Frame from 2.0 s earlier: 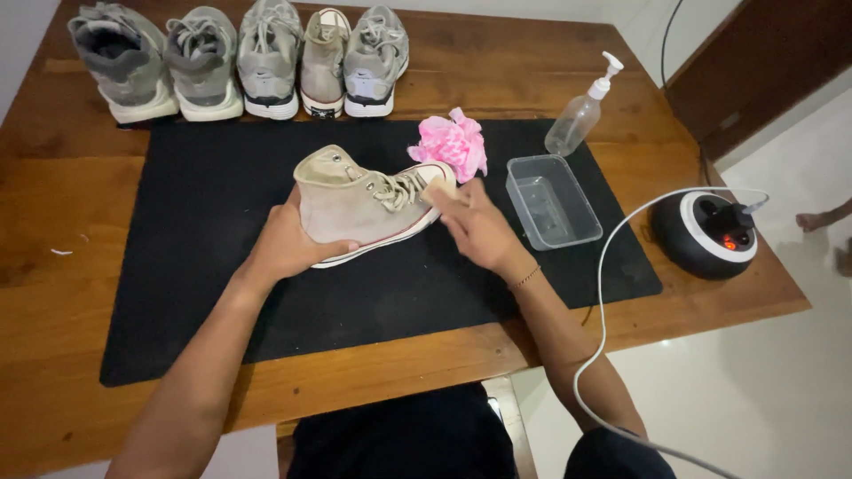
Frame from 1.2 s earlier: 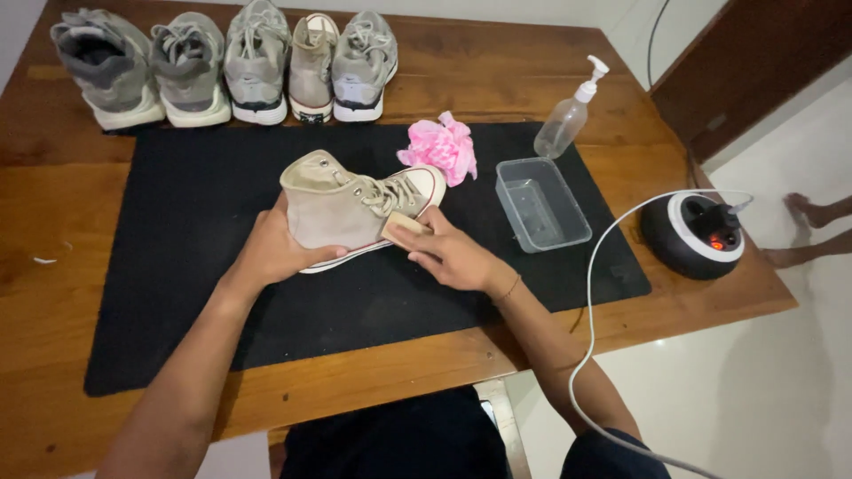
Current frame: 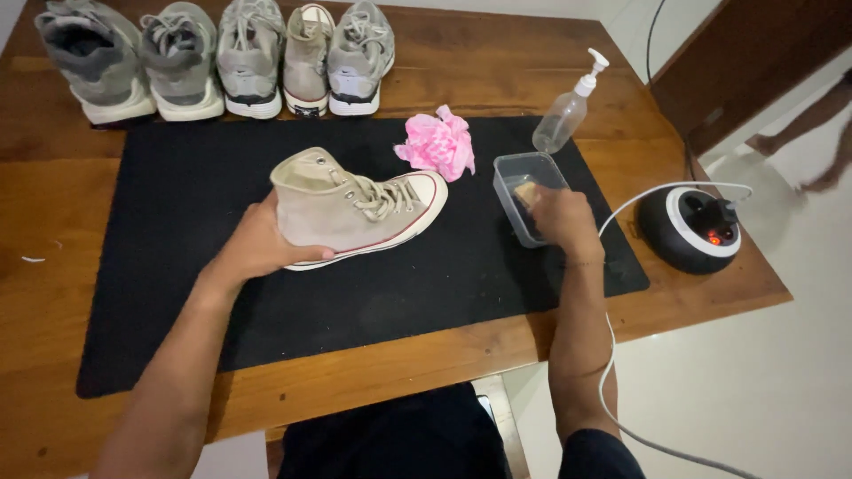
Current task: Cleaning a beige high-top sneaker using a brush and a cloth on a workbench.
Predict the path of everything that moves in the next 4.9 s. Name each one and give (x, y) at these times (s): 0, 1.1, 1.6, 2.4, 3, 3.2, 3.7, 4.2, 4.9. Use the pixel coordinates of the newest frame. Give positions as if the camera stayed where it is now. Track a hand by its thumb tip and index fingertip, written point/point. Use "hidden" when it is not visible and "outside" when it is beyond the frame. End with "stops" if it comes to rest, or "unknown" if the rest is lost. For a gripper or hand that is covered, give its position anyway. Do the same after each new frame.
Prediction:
small wooden brush: (530, 196) (418, 233) (421, 227) (424, 229) (435, 237) (431, 230) (532, 169) (532, 194) (376, 246)
left hand: (334, 254)/(302, 189) (312, 254)/(289, 172) (314, 253)/(294, 172) (310, 253)/(291, 176) (312, 253)/(295, 175) (311, 255)/(294, 178) (273, 189)/(250, 159) (382, 235)/(310, 150) (369, 245)/(341, 168)
right hand: (531, 206)/(536, 197) (422, 254)/(414, 235) (425, 246)/(416, 230) (427, 248)/(419, 233) (438, 257)/(431, 239) (436, 249)/(424, 229) (519, 183)/(535, 156) (532, 196)/(528, 187) (392, 250)/(374, 244)

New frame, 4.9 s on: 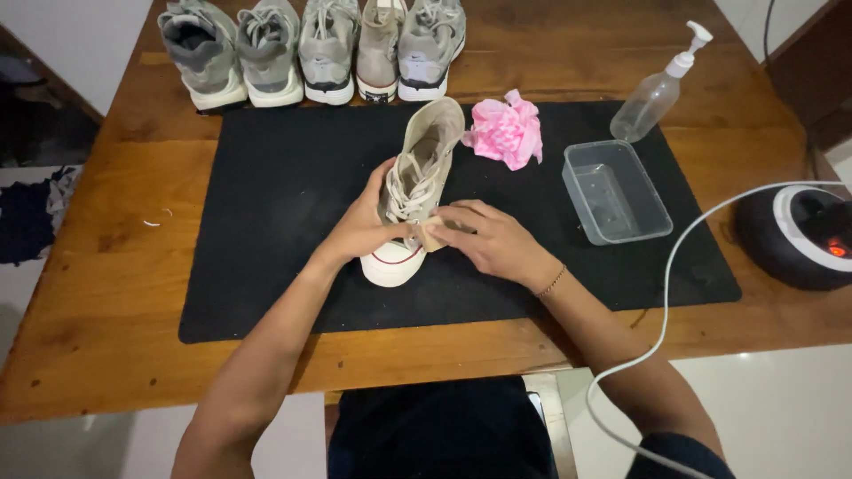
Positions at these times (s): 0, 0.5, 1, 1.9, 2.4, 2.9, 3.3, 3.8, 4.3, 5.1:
small wooden brush: (433, 234) (407, 269) (422, 250) (405, 252) (417, 244) (397, 281) (409, 251) (400, 268) (433, 234) (445, 228)
left hand: (425, 233)/(404, 156) (420, 231)/(401, 161) (419, 227)/(398, 162) (419, 212)/(399, 163) (416, 216)/(398, 165) (417, 213)/(398, 164) (416, 215)/(396, 165) (418, 208)/(392, 161) stops
right hand: (448, 240)/(430, 232) (424, 272)/(413, 271) (433, 257)/(428, 255) (415, 273)/(408, 269) (432, 263)/(428, 258) (403, 298)/(395, 293) (419, 272)/(414, 266) (408, 287)/(399, 281) (438, 245)/(427, 232) (448, 228)/(437, 213)

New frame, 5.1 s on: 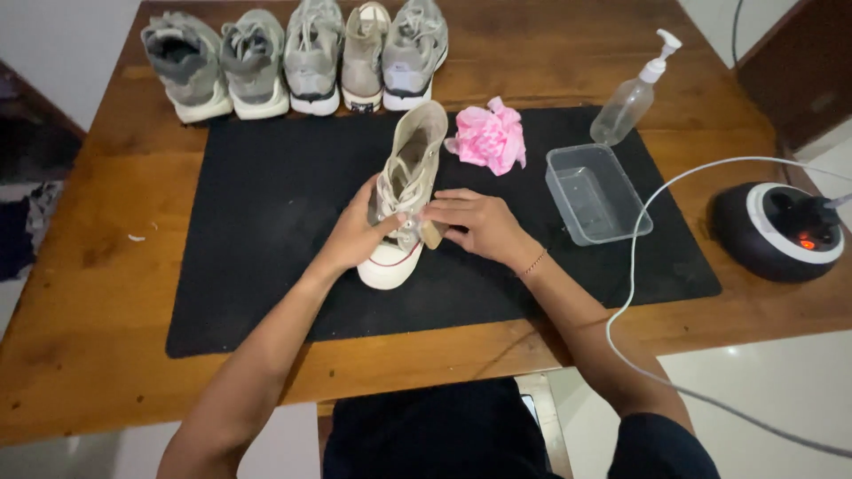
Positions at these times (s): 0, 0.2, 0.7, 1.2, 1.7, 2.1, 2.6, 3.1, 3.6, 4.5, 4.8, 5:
beige high-top sneaker: (405, 196) (404, 196) (402, 198) (395, 203) (407, 207) (398, 204) (398, 202) (398, 212) (405, 205) (401, 212) stops
small wooden brush: (431, 232) (417, 259) (594, 163) (580, 183) (406, 259) (421, 231) (415, 237) (425, 220) (411, 243) (442, 212) (462, 198) (449, 210)
left hand: (409, 214)/(384, 174) (407, 214)/(382, 173) (429, 223)/(382, 163) (411, 221)/(381, 170) (418, 229)/(417, 194) (412, 220)/(412, 210) (409, 209)/(402, 216) (412, 209)/(407, 217) (415, 206)/(413, 215) (414, 215)/(407, 223) (417, 221)/(412, 226) (416, 218)/(414, 224)
right hand: (434, 232)/(424, 217) (421, 259)/(409, 247) (587, 177)/(598, 150) (582, 192)/(576, 174) (418, 276)/(396, 277) (437, 240)/(420, 243) (435, 252)/(413, 258) (448, 235)/(420, 235) (429, 260)/(406, 264) (453, 213)/(445, 212) (464, 208)/(461, 188) (455, 212)/(453, 197)

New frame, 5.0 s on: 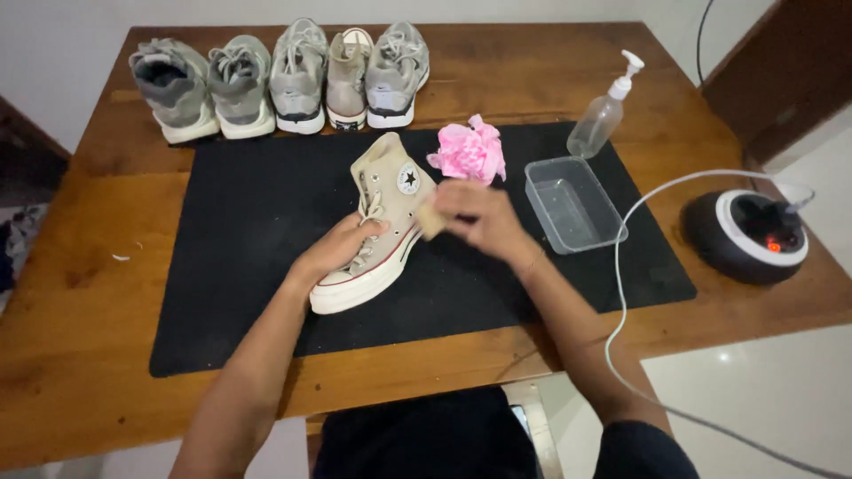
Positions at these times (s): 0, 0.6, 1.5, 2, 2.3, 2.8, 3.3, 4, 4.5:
small wooden brush: (430, 218) (415, 244) (419, 241) (433, 221) (432, 221) (424, 228) (471, 185) (519, 170) (401, 243)
left hand: (397, 227)/(396, 234) (397, 224)/(395, 231) (390, 226)/(387, 233) (391, 224)/(386, 231) (395, 221)/(393, 227) (390, 218)/(390, 224) (396, 226)/(393, 232) (390, 221)/(389, 222) (384, 213)/(383, 214)
right hand: (436, 221)/(433, 205) (415, 243)/(409, 231) (419, 242)/(414, 238) (437, 221)/(430, 213) (434, 220)/(425, 217) (429, 225)/(420, 226) (464, 195)/(476, 197) (509, 189)/(504, 172) (404, 256)/(394, 245)

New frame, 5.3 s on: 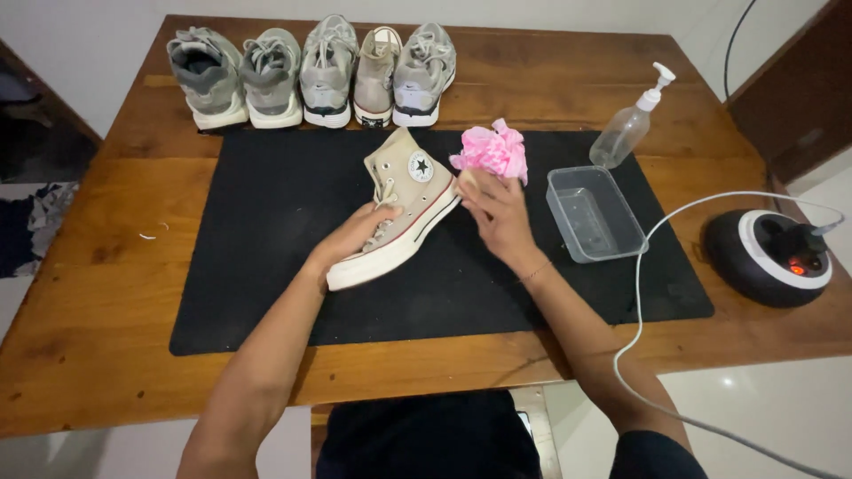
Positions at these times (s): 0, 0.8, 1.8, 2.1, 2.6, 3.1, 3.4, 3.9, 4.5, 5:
beige high-top sneaker: (401, 212) (407, 215) (422, 240) (417, 239) (412, 225) (414, 224) (409, 219) (402, 221) (407, 224) (409, 222)
small wooden brush: (470, 184) (467, 179) (416, 279) (448, 246) (409, 267) (414, 251) (428, 231) (422, 244) (476, 193) (577, 212)
left hand: (416, 210)/(413, 212) (415, 214)/(416, 219) (428, 226)/(431, 206) (423, 221)/(428, 210) (413, 210)/(417, 221) (410, 214)/(415, 225) (405, 207)/(410, 219) (396, 209)/(399, 213) (401, 211)/(405, 221) (403, 211)/(407, 219)
right hand: (464, 201)/(458, 184) (467, 198)/(458, 178) (419, 298)/(411, 296) (450, 266)/(445, 260) (409, 290)/(402, 277) (416, 272)/(408, 263) (429, 256)/(422, 245) (420, 266)/(408, 248) (473, 212)/(466, 200) (578, 220)/(576, 206)

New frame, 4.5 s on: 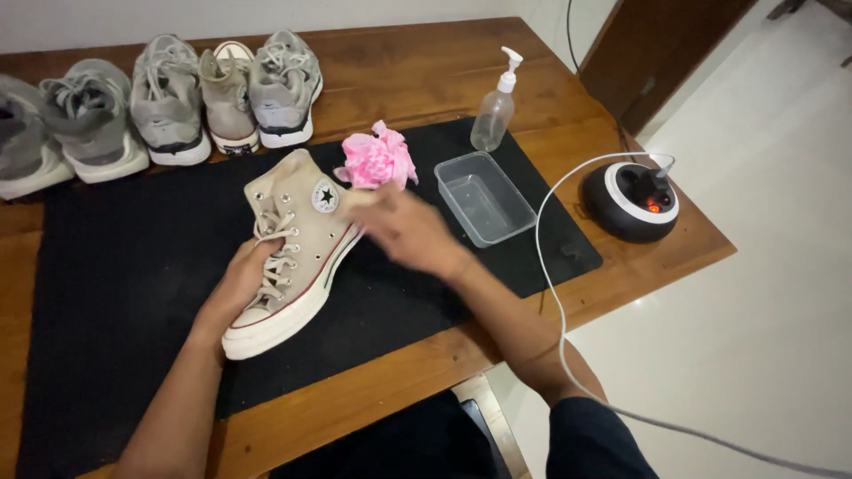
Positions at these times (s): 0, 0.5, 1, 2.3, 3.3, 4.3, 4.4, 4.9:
small wooden brush: (359, 205) (468, 198) (307, 301) (323, 273) (344, 203) (355, 197) (338, 222) (315, 245)
left hand: (285, 240)/(295, 249) (288, 240)/(298, 245) (304, 237)/(312, 244) (291, 240)/(300, 247) (287, 241)/(299, 248) (281, 243)/(291, 252) (280, 241)/(293, 250) (273, 240)/(285, 248)
right hand: (362, 225)/(351, 214) (470, 206)/(467, 192) (323, 317)/(294, 307) (338, 297)/(315, 283) (357, 228)/(343, 211) (358, 214)/(355, 187) (341, 246)/(333, 220) (325, 277)/(316, 249)

